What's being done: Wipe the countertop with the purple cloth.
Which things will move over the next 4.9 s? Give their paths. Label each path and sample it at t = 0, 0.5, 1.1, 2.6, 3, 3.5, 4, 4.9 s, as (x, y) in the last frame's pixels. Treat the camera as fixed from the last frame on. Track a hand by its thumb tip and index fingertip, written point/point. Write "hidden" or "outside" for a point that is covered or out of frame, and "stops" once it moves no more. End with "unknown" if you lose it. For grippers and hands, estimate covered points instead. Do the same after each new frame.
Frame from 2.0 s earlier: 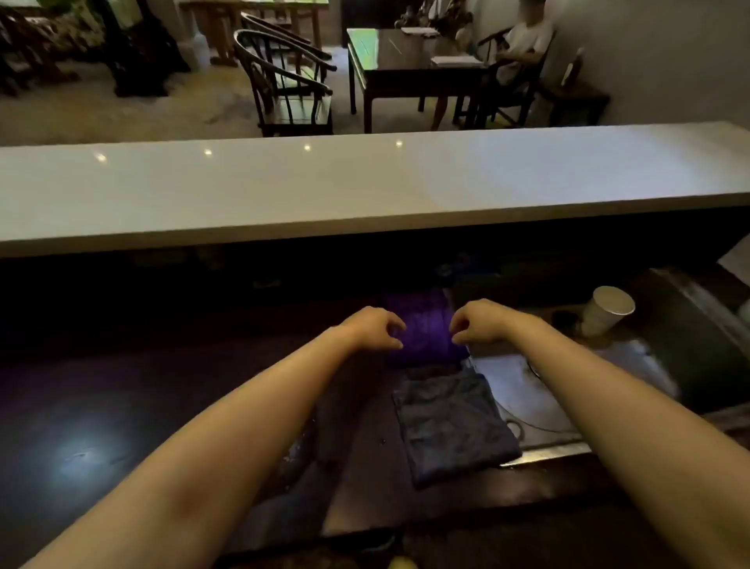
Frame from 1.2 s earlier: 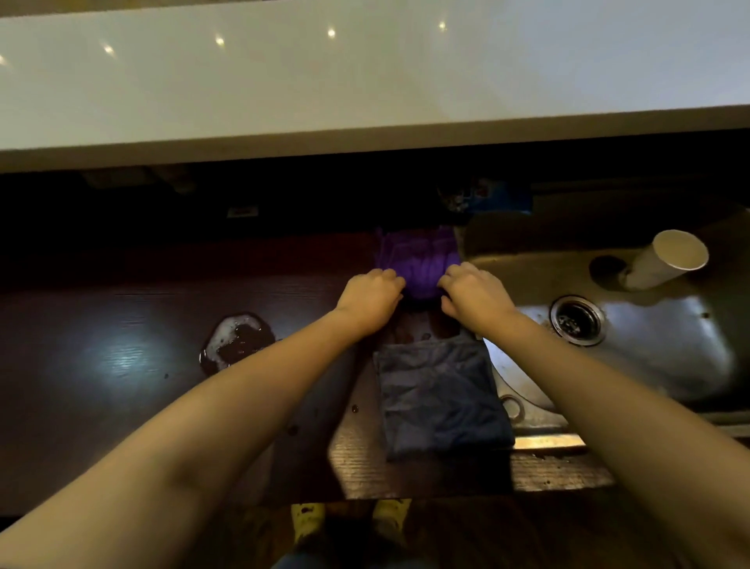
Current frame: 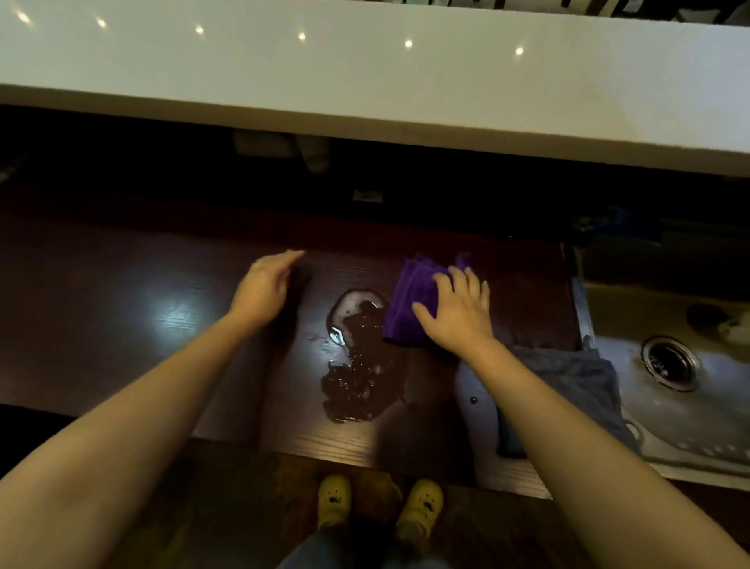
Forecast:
purple cloth: (427, 300) (402, 335) (368, 271) (374, 351) (327, 399) (229, 278) (215, 307) (217, 392)
left hand: (284, 275)/(296, 256) (254, 305)/(247, 276) (249, 306)/(243, 275) (193, 363)/(184, 325) (192, 364)/(184, 325) (147, 372)/(137, 334) (129, 391)/(127, 354) (150, 416)/(155, 377)
right hand: (416, 304)/(439, 275) (364, 334)/(406, 295) (338, 258)/(371, 233) (344, 352)/(362, 316) (290, 388)/(331, 349) (194, 278)/(212, 247) (182, 310)/(197, 278) (190, 404)/(198, 362)

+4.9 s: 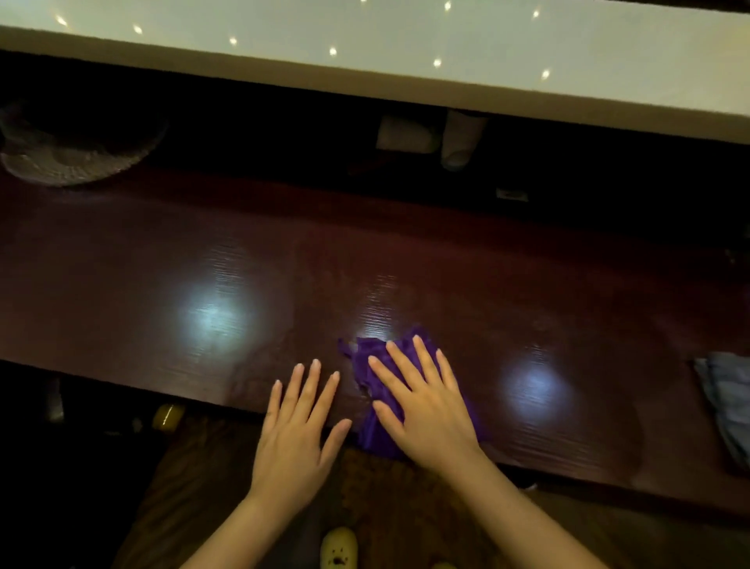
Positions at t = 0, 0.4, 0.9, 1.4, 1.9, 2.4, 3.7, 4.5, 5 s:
purple cloth: (407, 391) (589, 390) (607, 421) (608, 271) (589, 381) (551, 342) (534, 436) outside (733, 303)
left hand: (346, 414)/(333, 372) (447, 414)/(433, 371) (509, 400)/(491, 353) (510, 401)/(494, 354) (507, 401)/(495, 353) (465, 400)/(450, 349) (527, 407)/(522, 392) outside (718, 288)/(712, 262)
right hand: (376, 403)/(375, 358) (563, 384)/(570, 348) (577, 415)/(577, 371) (590, 261)/(599, 240) (559, 387)/(555, 345) (519, 333)/(531, 300) (565, 424)/(594, 412) outside outside

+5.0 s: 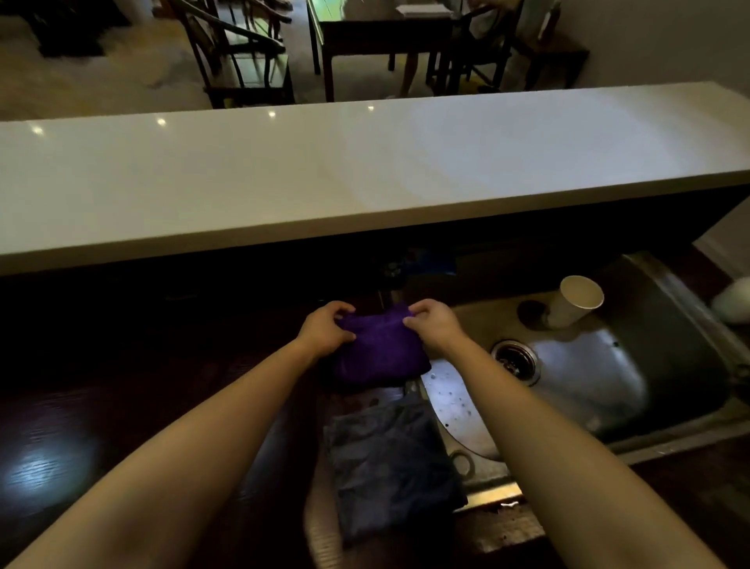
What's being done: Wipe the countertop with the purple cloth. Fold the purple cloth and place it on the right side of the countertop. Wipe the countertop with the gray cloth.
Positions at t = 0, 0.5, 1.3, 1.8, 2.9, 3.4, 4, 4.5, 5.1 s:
gray cloth: (390, 467) (394, 466) (353, 528) (280, 559) (255, 356) (245, 380) (222, 546) (314, 474) (119, 544)
left hand: (353, 340)/(352, 314) (375, 429)/(367, 412) (340, 482)/(343, 456) (192, 490)/(184, 443) (172, 494)/(161, 446) (172, 495)/(163, 446) (138, 511)/(147, 450) (143, 508)/(148, 451) (34, 547)/(58, 474)
right hand: (404, 321)/(407, 313) (410, 385)/(421, 365) (378, 465)/(386, 475) outside/(250, 494) (229, 360)/(237, 324) (219, 372)/(239, 336) (194, 540)/(226, 480) (297, 435)/(336, 402) (79, 543)/(129, 477)

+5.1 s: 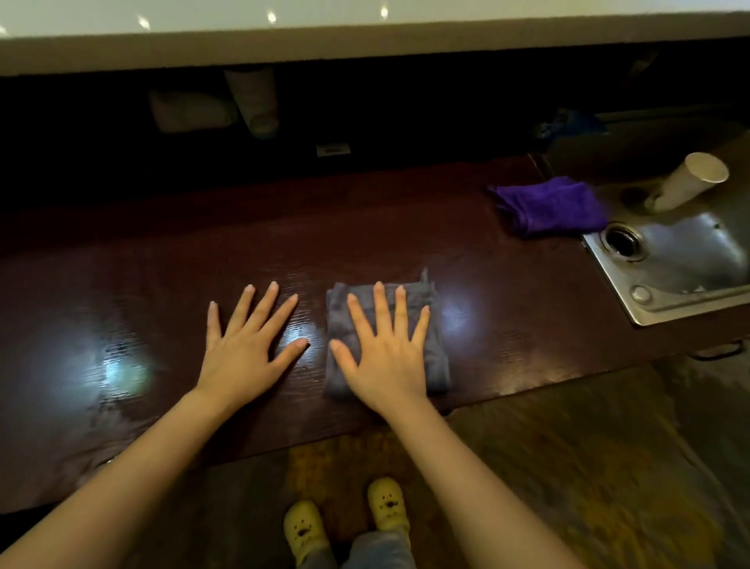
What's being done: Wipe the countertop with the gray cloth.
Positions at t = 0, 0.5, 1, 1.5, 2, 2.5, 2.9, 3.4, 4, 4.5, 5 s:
gray cloth: (386, 337) (363, 279) (350, 231) (315, 360) (262, 242) (228, 321) (184, 241) (160, 296) (108, 333) (201, 411) (136, 401)
left hand: (305, 341)/(292, 293) (279, 336)/(269, 291) (280, 336)/(269, 292) (205, 358)/(194, 311) (197, 369)/(184, 321) (154, 402)/(134, 357) (151, 405)/(133, 360) (131, 439)/(112, 392) (109, 474)/(82, 429) (105, 492)/(77, 453) (20, 509)/(16, 468)
right hand: (337, 343)/(356, 297) (316, 287)/(325, 244) (306, 236)/(316, 202) (259, 375)/(273, 321) (211, 255)/(219, 216) (179, 347)/(173, 303) (129, 258)/(133, 221) (111, 322)/(99, 287) (51, 375)/(30, 339) (165, 459)/(139, 421) (81, 457)/(71, 418)

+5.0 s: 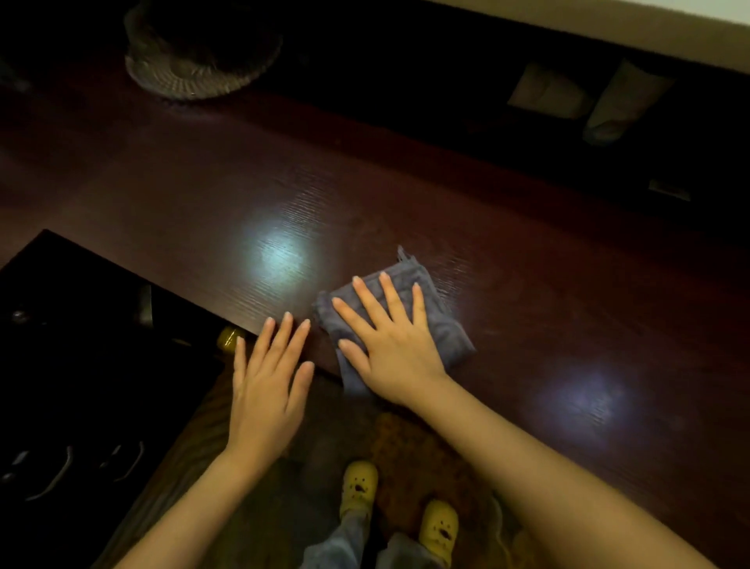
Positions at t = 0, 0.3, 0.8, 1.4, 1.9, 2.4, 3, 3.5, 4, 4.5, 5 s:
gray cloth: (391, 325) (365, 310) (514, 322) (549, 357) outside (594, 443) (401, 352) (357, 337) (380, 364) (484, 348) (478, 368)
left hand: (309, 358)/(304, 321) (311, 359)/(301, 320) (426, 340)/(407, 290) (449, 331)/(429, 282) (509, 379)/(497, 322) (505, 374)/(497, 319) (285, 292)/(299, 257) (273, 302)/(289, 262) (280, 302)/(294, 260) (392, 341)/(405, 295) (476, 326)/(491, 297)
right hand: (344, 343)/(342, 307) (322, 327)/(320, 286) (471, 319)/(477, 282) (502, 359)/(508, 316) (727, 437)/outside (540, 413)/(575, 380) (353, 332)/(391, 302) (316, 330)/(338, 294) (339, 360)/(359, 321) (431, 331)/(467, 300) (512, 356)/(527, 314)

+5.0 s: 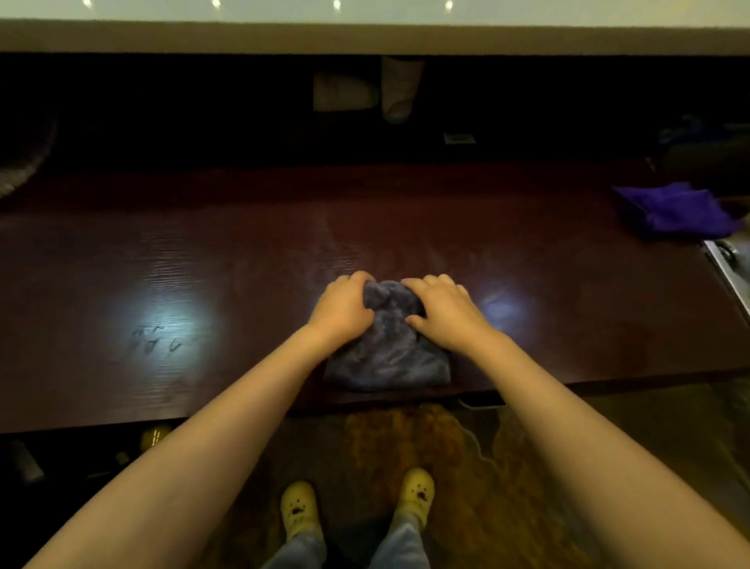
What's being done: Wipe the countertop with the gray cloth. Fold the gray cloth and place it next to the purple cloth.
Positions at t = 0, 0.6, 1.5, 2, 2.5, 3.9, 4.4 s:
gray cloth: (388, 338) (433, 314) (530, 268) (496, 357) (620, 343) (731, 284) (699, 283)
left hand: (370, 306)/(372, 277) (390, 316)/(392, 304) (377, 299)/(364, 269) (441, 321)/(429, 283) (586, 334)/(574, 308) (705, 263)/(702, 253) (659, 266)/(644, 242)
right hand: (407, 315)/(403, 278) (448, 344)/(461, 322) (497, 269)/(506, 240) (466, 361)/(473, 325) (591, 348)/(595, 306) outside (721, 247)/(715, 232)

